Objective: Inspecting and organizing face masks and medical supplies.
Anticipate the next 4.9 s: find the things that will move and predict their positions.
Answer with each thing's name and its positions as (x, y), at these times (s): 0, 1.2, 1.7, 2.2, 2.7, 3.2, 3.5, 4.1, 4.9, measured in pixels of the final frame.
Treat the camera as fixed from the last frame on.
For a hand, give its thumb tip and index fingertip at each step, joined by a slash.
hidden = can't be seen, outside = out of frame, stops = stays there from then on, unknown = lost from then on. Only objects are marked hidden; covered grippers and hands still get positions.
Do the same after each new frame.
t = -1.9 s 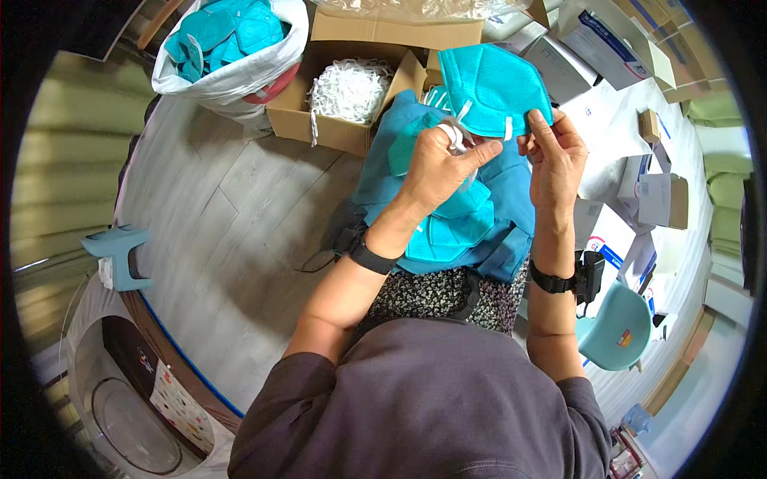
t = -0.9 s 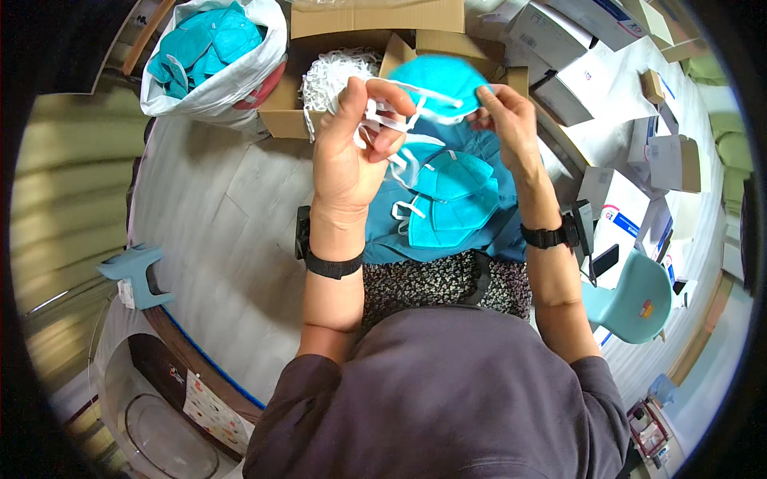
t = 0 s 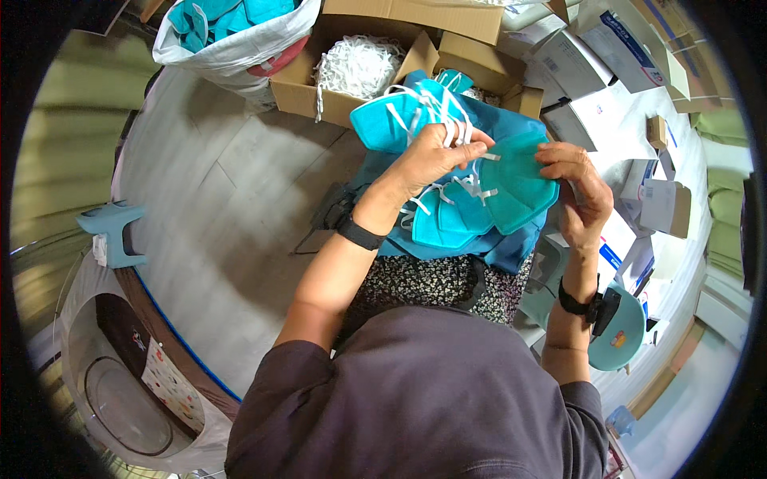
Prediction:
bunch of teal masks with white straps: (407, 117) (444, 122) (409, 142) (401, 108) (413, 132) (424, 135) (428, 141) (430, 136) (412, 129)
teal face mask: (519, 182) (546, 154) (536, 129) hidden hidden hidden hidden hidden hidden
teal face mask: (467, 210) (467, 210) (467, 210) (477, 193) (522, 175) (537, 166) (543, 154) (565, 161) (537, 152)
left hand: (486, 148)/(490, 147) (475, 157)/(479, 164) (350, 70)/(400, 111) (411, 104)/(428, 120) (483, 149)/(487, 153) (482, 185)/(473, 206) (431, 158)/(431, 193) (439, 145)/(446, 157) (486, 117)/(497, 134)
right hand: (559, 189)/(551, 175) (568, 159)/(570, 146) (534, 134)/(532, 118) (491, 189)/(506, 167) (542, 142)/(542, 126) (553, 132)/(551, 120) (547, 131)/(546, 120) (582, 131)/(583, 116) (564, 113)/(562, 97)

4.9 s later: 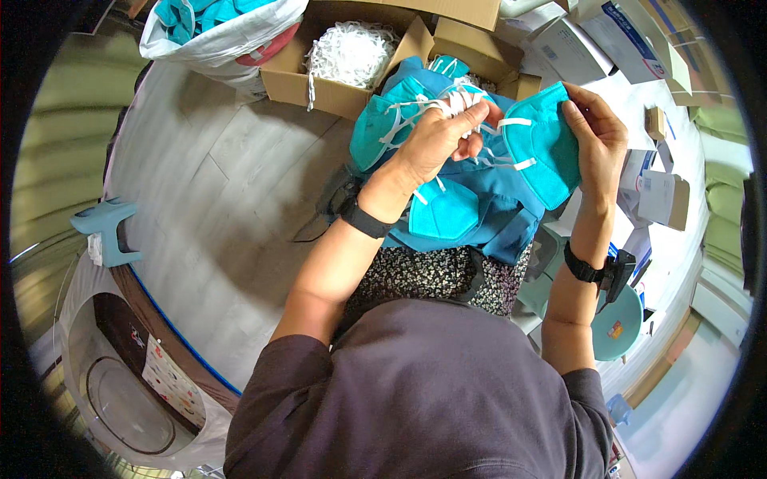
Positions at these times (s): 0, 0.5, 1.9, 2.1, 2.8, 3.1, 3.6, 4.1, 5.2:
bunch of teal masks with white straps: (407, 117) (422, 121) (387, 104) (371, 86) (403, 101) (420, 109) (427, 129) (457, 133) (492, 187)
teal face mask: (443, 210) (443, 210) (438, 208) (442, 191) (526, 168) (527, 163) (557, 158) (568, 199) hidden
left hand: (485, 105)/(497, 122) (512, 139)/(505, 160) (346, 44)/(384, 72) (401, 75)/(413, 102) (480, 142)/(485, 146) (485, 152)/(484, 168) (484, 192)/(471, 212) (480, 140)/(489, 173) (492, 247)/(481, 247)
right hand: (566, 103)/(564, 86) (563, 101)/(559, 89) (452, 211)/(472, 188) (466, 190)/(474, 174) (551, 126)/(547, 121) (550, 122)/(544, 120) (574, 125)/(568, 123) (558, 170)/(549, 173) (522, 257)/(521, 260)

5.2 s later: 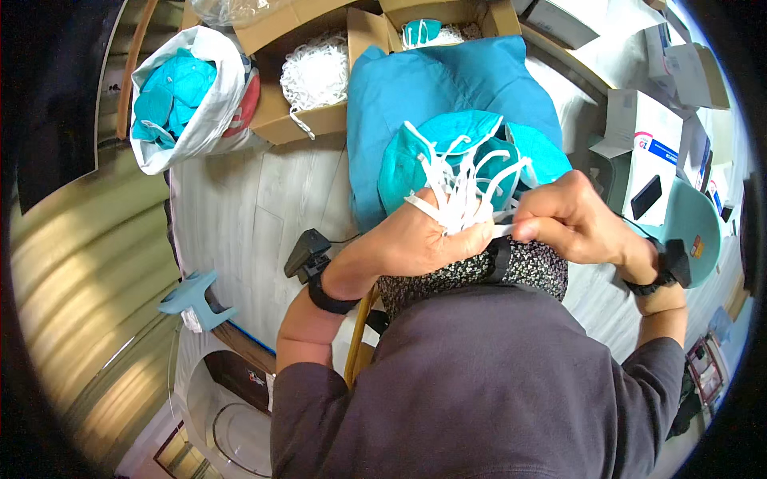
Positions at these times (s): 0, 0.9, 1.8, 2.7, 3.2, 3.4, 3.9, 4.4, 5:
bunch of teal masks with white straps: (461, 165) (424, 164) (429, 174) (435, 171) (431, 171) (435, 169) (428, 164) (431, 167) (435, 169)
left hand: (486, 232)/(478, 233) (483, 228)/(478, 246) (464, 221)/(455, 248) (481, 236)/(471, 256) (483, 227)/(474, 247) (484, 233)/(473, 251) (467, 216)/(456, 248) (428, 251)/(408, 269) (386, 246)/(378, 266)
right hand: (517, 235)/(527, 234) (534, 184)/(528, 218) (611, 125)/(603, 179) (491, 205)/(471, 193) (500, 190)/(487, 178) (480, 216)/(481, 202) (493, 184)/(529, 191) (562, 202)/(600, 208) (583, 156)/(619, 175)

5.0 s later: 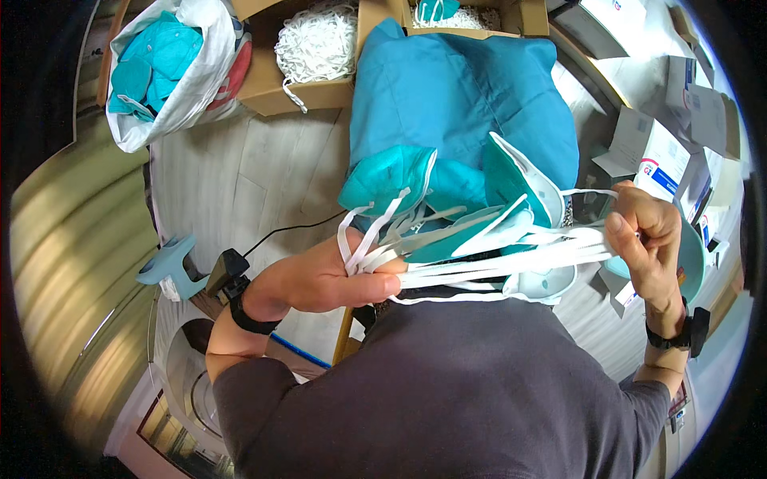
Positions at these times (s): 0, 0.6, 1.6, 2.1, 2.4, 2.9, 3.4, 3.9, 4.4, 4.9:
bunch of teal masks with white straps: (461, 204) (433, 181) (432, 197) (436, 180) (438, 179) (440, 186) (428, 179) (441, 188) (461, 231) (426, 205)
left hand: (399, 283)/(387, 296) (455, 247)/(454, 258) (436, 265)/(421, 281) (496, 258)/(488, 256) (499, 245)/(486, 264) (457, 236)/(444, 269) (486, 259)/(474, 273) (488, 256)/(476, 275) (424, 285)/(410, 303) (469, 278)/(444, 292)
right hand: (611, 219)/(637, 242) (525, 208)/(531, 204) (595, 229)/(603, 222) (510, 237)/(524, 225) (518, 233)/(529, 219) (605, 189)/(610, 187) (497, 231)/(479, 217) (524, 237)/(529, 230) (625, 195)/(630, 183) (582, 212)/(555, 206)

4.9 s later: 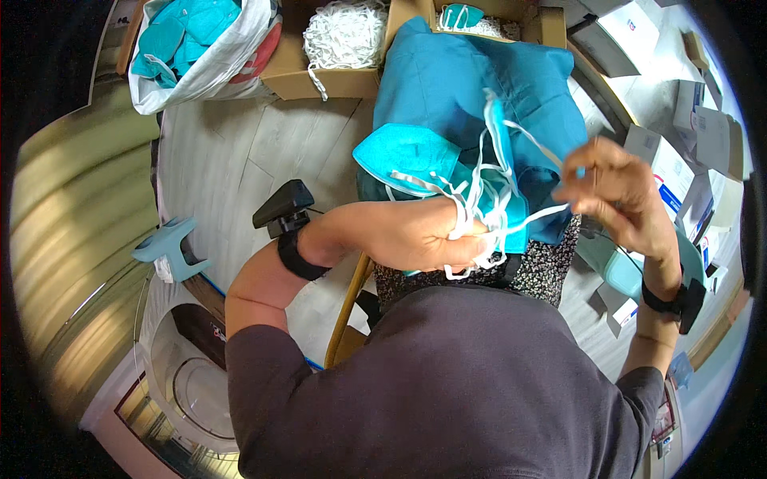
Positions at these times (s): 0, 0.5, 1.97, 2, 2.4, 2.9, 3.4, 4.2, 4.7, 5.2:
bunch of teal masks with white straps: (449, 174) (456, 171) (492, 104) (495, 99) (507, 43) (509, 40) (506, 49) (534, 60) (550, 107) (477, 203)
left hand: (489, 250)/(461, 267) (504, 246)/(469, 271) (481, 4)/(486, 22) outside/(482, 6) outside outside outside/(506, 5) outside (419, 22)/(522, 77) (369, 167)/(354, 148)
right hand: (597, 193)/(573, 183) (506, 230)/(493, 204) (542, 55)/(480, 60) (534, 49)/(483, 50) (495, 1)/(485, 2) (506, 6)/(504, 12) (502, 23)/(506, 30) (532, 51)/(525, 29) (560, 107)/(557, 23) (547, 176)/(556, 145)

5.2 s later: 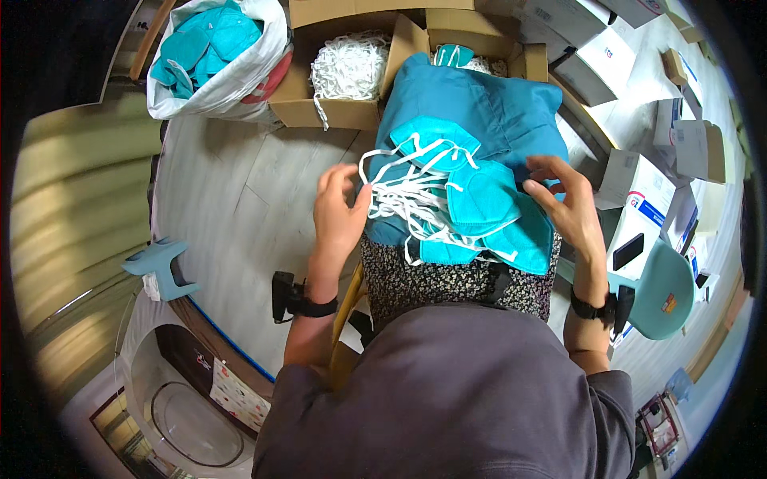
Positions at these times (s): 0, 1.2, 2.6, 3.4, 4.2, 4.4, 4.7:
teal face mask: hidden (474, 119) (436, 143) (478, 164) (429, 128) (426, 133) (423, 139)
left hand: (366, 185)/(353, 168) (431, 151)/(461, 150) (460, 178)/(444, 147) (463, 197)/(457, 182) (441, 175)/(424, 161) (440, 180)/(421, 164) (440, 182)/(419, 156)
right hand: (527, 188)/(534, 161) (488, 167)/(494, 157) (480, 172)/(483, 165) (501, 146)/(501, 136) (483, 173)/(476, 157) (453, 182)/(463, 179) (449, 184)/(458, 182)

